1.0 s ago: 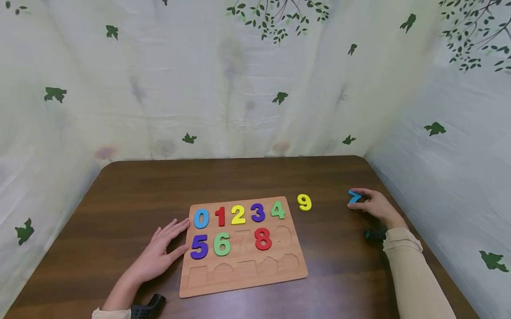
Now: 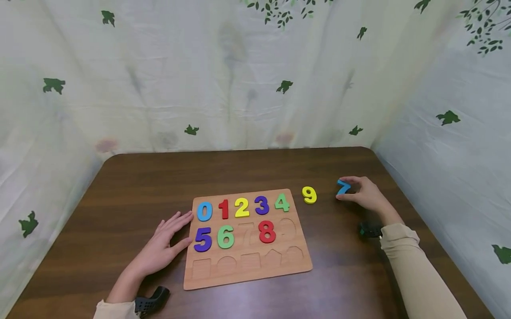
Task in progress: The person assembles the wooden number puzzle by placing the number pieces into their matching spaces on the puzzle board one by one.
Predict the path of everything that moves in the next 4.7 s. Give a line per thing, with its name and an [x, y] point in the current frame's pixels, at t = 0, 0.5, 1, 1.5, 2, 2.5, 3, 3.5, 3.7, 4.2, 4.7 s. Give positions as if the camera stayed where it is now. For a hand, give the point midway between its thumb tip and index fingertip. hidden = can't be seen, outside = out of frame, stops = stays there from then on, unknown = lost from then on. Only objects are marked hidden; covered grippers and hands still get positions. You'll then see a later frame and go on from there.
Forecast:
blue number 7 piece: [344, 187] [322, 182] [306, 188] [285, 204] [265, 219] [250, 229] [247, 233] stops
right hand: [329, 187] [309, 184] [293, 191] [272, 207] [251, 222] [237, 233] [234, 237] [233, 237] [233, 237] [233, 237] [247, 221]

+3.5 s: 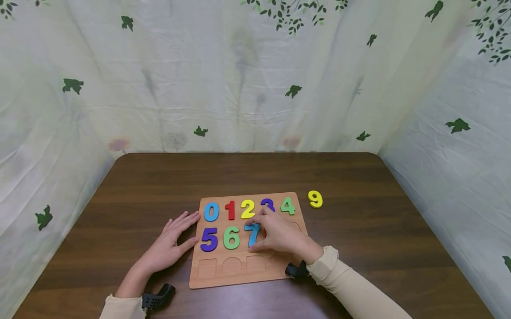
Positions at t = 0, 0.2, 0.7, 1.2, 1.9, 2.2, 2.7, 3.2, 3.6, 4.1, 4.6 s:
right hand: [239, 238] [239, 237] [239, 237] [253, 222] [297, 194] [307, 193] [308, 195] [305, 198] stops

